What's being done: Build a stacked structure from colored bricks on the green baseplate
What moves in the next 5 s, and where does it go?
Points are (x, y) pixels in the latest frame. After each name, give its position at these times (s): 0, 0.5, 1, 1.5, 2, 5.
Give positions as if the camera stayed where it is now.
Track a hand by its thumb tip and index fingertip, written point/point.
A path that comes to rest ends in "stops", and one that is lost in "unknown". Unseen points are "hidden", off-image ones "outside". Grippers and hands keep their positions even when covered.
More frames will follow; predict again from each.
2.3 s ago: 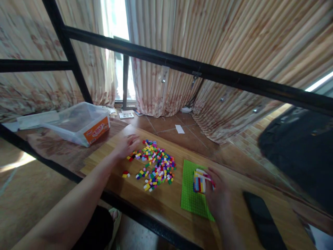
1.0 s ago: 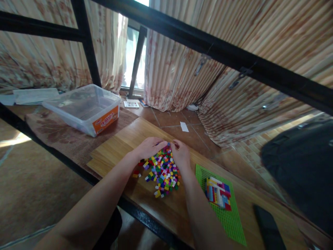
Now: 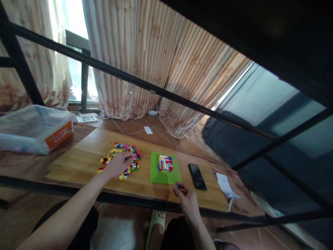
light blue brick: (176, 187) (164, 165) (161, 156) (170, 155) (166, 157) hidden
left hand: (136, 158)/(138, 159) (164, 164)/(163, 169) (156, 158)/(155, 163) (154, 164)/(153, 166) (154, 163)/(153, 165) unknown
right hand: (174, 186)/(175, 182) (164, 168)/(162, 164) (162, 157)/(160, 155) (171, 155)/(170, 154) (167, 159)/(165, 157) unknown

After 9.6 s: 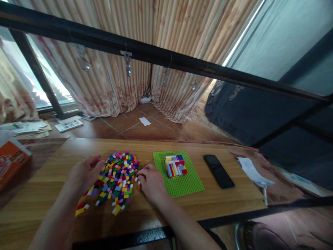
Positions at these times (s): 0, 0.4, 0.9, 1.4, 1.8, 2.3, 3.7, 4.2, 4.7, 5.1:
black brick: hidden hidden hidden hidden hidden hidden hidden (144, 173) (144, 170) (159, 160)
right hand: (140, 176)/(135, 177) (140, 176)/(135, 177) (139, 180)/(135, 179) (137, 181)/(133, 183) (139, 178)/(134, 180) (139, 178)/(135, 179) (142, 171)/(137, 167) (143, 177)/(139, 173) (145, 175)/(140, 169) (161, 163)/(157, 158)

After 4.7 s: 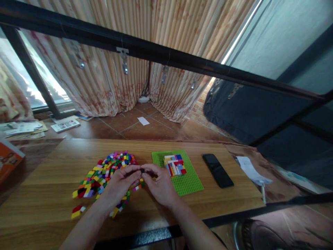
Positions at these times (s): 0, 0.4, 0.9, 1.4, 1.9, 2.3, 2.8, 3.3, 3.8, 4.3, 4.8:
black brick: (143, 170) (158, 160) (172, 157) (170, 158) stops
left hand: (144, 173)/(145, 170) (144, 172)/(144, 170) (144, 173)/(145, 171) (144, 175)/(144, 172) (143, 176)/(144, 172) (143, 176)/(144, 172) (143, 176)/(144, 172) (143, 176)/(143, 173) (138, 170)/(138, 166) (132, 166)/(131, 162) (131, 167)/(132, 163)
right hand: (144, 175)/(139, 169) (160, 163)/(156, 158) (174, 159)/(170, 157) (173, 159)/(168, 157) (174, 159)/(168, 156) (174, 155)/(170, 153) (171, 156)/(170, 154) (169, 156)/(169, 155) (185, 148)/(180, 150) (152, 177)/(147, 177) (137, 194)/(134, 194)

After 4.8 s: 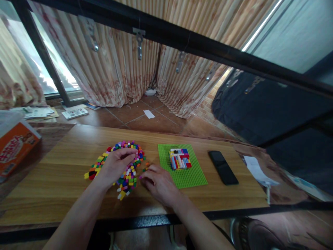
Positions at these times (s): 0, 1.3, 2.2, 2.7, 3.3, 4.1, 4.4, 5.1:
left hand: (139, 156)/(139, 152) (131, 153)/(131, 148) stops
right hand: (142, 181)/(140, 181) (116, 182)/(123, 176) (178, 148)/(176, 144) (185, 150)/(181, 145) (179, 152)/(175, 148) (177, 152)/(174, 149) (180, 150)/(176, 148) (178, 151)/(175, 150)

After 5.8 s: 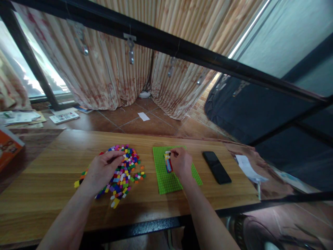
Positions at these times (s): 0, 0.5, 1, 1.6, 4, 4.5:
left hand: (125, 157)/(126, 155) (123, 158)/(124, 155) (124, 159)/(125, 155) (125, 158)/(125, 155) (91, 186)/(87, 188) (102, 179)/(103, 176)
right hand: (174, 153)/(169, 153) (178, 149)/(177, 148) (171, 152)/(174, 148) (184, 145)/(182, 145) (133, 179)/(129, 180) (133, 175)/(129, 172)

